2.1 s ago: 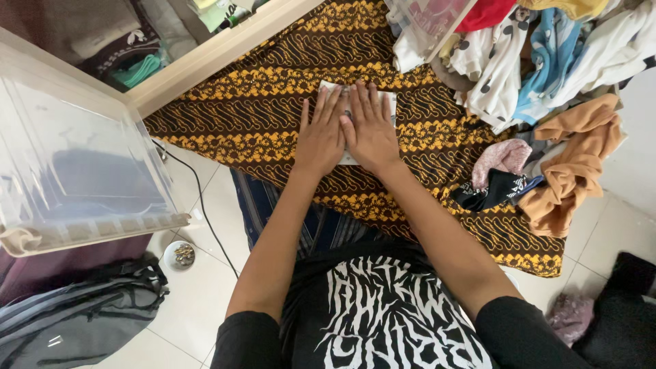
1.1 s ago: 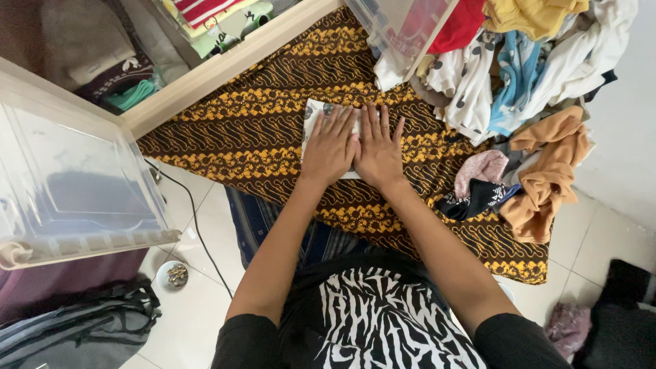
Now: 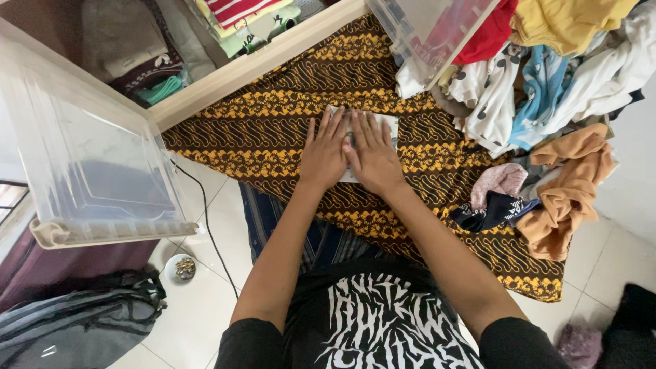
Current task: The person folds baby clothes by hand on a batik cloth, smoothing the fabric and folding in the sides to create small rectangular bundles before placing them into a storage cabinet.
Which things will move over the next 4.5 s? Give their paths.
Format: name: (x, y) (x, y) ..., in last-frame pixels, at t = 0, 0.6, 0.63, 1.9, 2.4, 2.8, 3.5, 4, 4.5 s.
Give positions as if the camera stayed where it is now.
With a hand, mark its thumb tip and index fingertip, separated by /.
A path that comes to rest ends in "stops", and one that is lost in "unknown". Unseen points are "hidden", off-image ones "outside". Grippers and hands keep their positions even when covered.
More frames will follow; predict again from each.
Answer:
left hand: (351, 138)/(347, 113) (379, 141)/(374, 113) (377, 141)/(372, 114) (344, 141)/(345, 117) (384, 140)/(381, 113) (351, 140)/(352, 115) (346, 132)/(348, 114) (298, 109)/(315, 101) (359, 122)/(367, 95)
right hand: (345, 145)/(356, 113) (366, 154)/(371, 122) (367, 151)/(372, 121) (370, 148)/(380, 118) (374, 152)/(380, 119) (371, 149)/(379, 119) (389, 135)/(402, 133) (386, 133)/(395, 131) (365, 120)/(375, 112)

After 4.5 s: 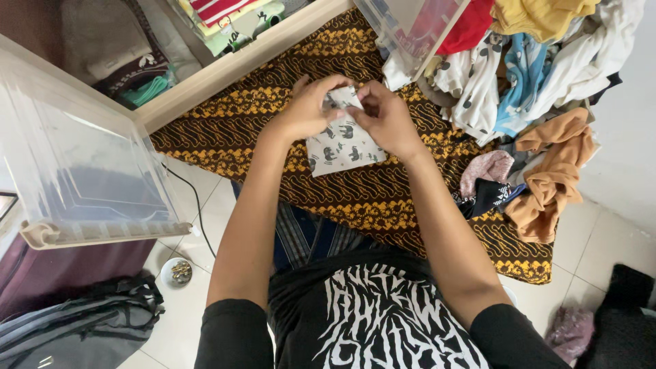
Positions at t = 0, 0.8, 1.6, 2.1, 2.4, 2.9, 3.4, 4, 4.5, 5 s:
white elephant-print baby garment: (344, 133) (331, 125) (336, 155) (341, 156) (340, 157) (336, 155) (337, 156) (339, 158) stops
left hand: (343, 114)/(350, 86) (306, 148)/(311, 144) (326, 204)/(337, 192) (309, 153)/(296, 142) (315, 153)/(299, 143) (319, 167)/(312, 160) (340, 217)/(340, 208) (305, 170)/(308, 162) (304, 166)/(312, 151) (305, 164)/(307, 155)
right hand: (350, 112)/(359, 104) (377, 136)/(361, 124) (398, 176)/(377, 162) (354, 127)/(356, 112) (349, 130)/(346, 115) (370, 139)/(362, 121) (399, 185)/(390, 182) (374, 138)/(362, 134) (341, 101)/(316, 88) (353, 134)/(346, 122)

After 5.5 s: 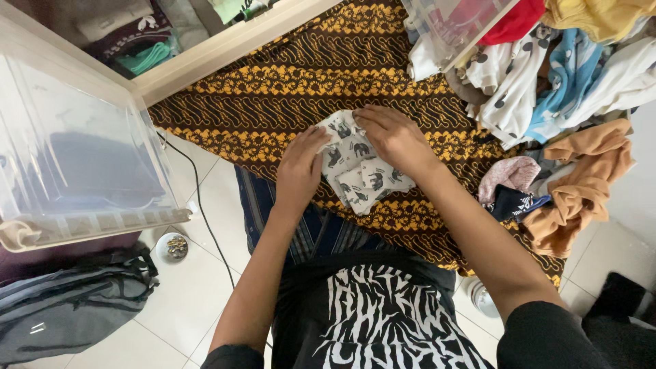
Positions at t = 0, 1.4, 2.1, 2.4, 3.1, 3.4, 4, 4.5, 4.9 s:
left hand: (322, 149)/(330, 133) (335, 161)/(335, 124) (334, 152)/(335, 124) (338, 158)/(335, 125) (364, 141)/(376, 113) (370, 136)/(382, 110) (335, 175)/(355, 169) (354, 216)/(375, 194) (360, 195)/(369, 181)
right hand: (365, 131)/(358, 120) (369, 145)/(353, 120) (367, 152)/(356, 127) (361, 162)/(358, 127) (395, 148)/(391, 129) (402, 155)/(399, 137) (427, 180)/(406, 166) (422, 191)/(402, 172) (416, 182)/(398, 169)

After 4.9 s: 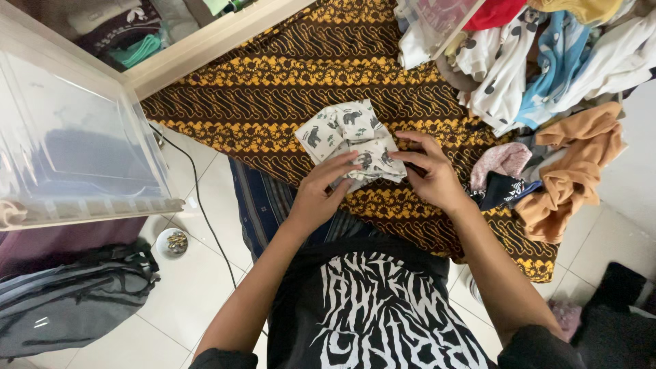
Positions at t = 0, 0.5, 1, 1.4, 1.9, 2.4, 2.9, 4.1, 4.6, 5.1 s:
left hand: (352, 182)/(360, 168) (315, 130)/(317, 129) (309, 127)/(304, 124) (307, 128)/(300, 122) (330, 130)/(332, 110) (344, 144)/(334, 115) (355, 140)/(332, 110) (348, 148)/(331, 117) (331, 177)/(329, 146) (337, 116)/(324, 98)
right hand: (408, 170)/(389, 156) (363, 107)/(363, 97) (358, 104)/(361, 91) (356, 107)/(360, 90) (341, 161)/(342, 125) (354, 150)/(353, 117) (356, 137)/(348, 103) (355, 143)/(349, 108) (375, 167)/(374, 139) (384, 159)/(397, 147)

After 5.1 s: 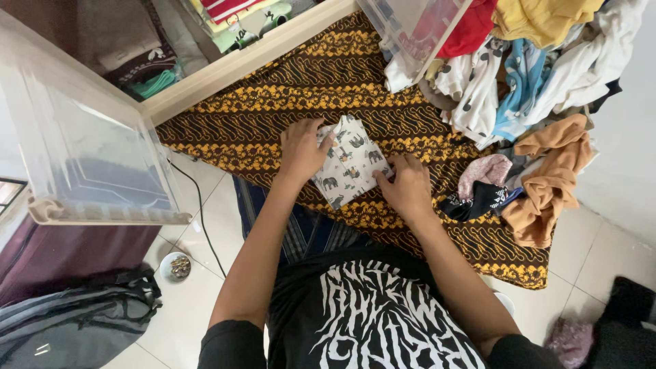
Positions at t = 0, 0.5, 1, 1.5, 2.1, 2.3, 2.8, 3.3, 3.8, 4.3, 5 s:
left hand: (333, 137)/(321, 121) (339, 137)/(327, 134) (326, 152)/(317, 158) (315, 129)/(311, 125) (313, 132)/(316, 132) (317, 132)/(313, 132) (315, 132)/(308, 133) (312, 124)/(306, 131) (343, 160)/(333, 134) stops
right hand: (377, 174)/(389, 163) (380, 164)/(391, 161) (376, 125)/(383, 114) (370, 133)/(370, 122) (370, 135)/(368, 128) (370, 135)/(368, 129) (369, 135)/(369, 129) (370, 134)/(370, 128) (346, 158)/(347, 129) (354, 155)/(353, 129) (359, 160)/(354, 130)

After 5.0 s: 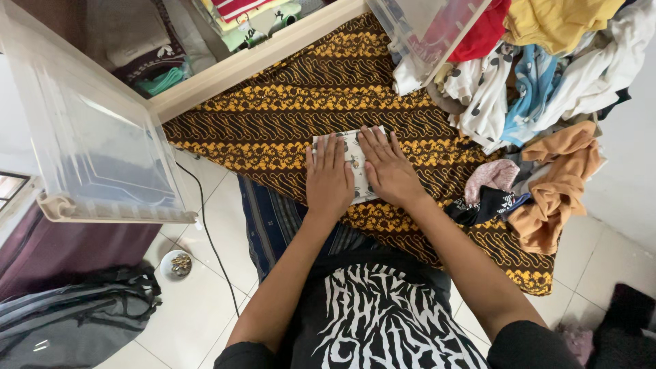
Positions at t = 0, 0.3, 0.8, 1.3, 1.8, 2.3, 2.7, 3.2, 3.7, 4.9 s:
white elephant-print baby garment: (354, 167) (354, 167) (354, 167) (354, 167) (354, 167) (354, 167) (354, 167) (355, 169) (354, 166) (356, 154)
left hand: (348, 163)/(339, 138) (372, 156)/(360, 129) (354, 160)/(346, 131) (344, 167)/(336, 142) (340, 168)/(336, 142) (373, 158)/(361, 132) (356, 162)/(349, 135) (341, 144)/(329, 133) (331, 145)/(319, 143) (324, 136)/(318, 135)
right hand: (367, 163)/(363, 133) (366, 164)/(361, 134) (368, 162)/(362, 133) (346, 158)/(343, 136) (365, 158)/(363, 133) (370, 160)/(364, 133) (367, 160)/(363, 135) (384, 172)/(394, 158) (381, 163)/(391, 153) (374, 130)/(377, 123)

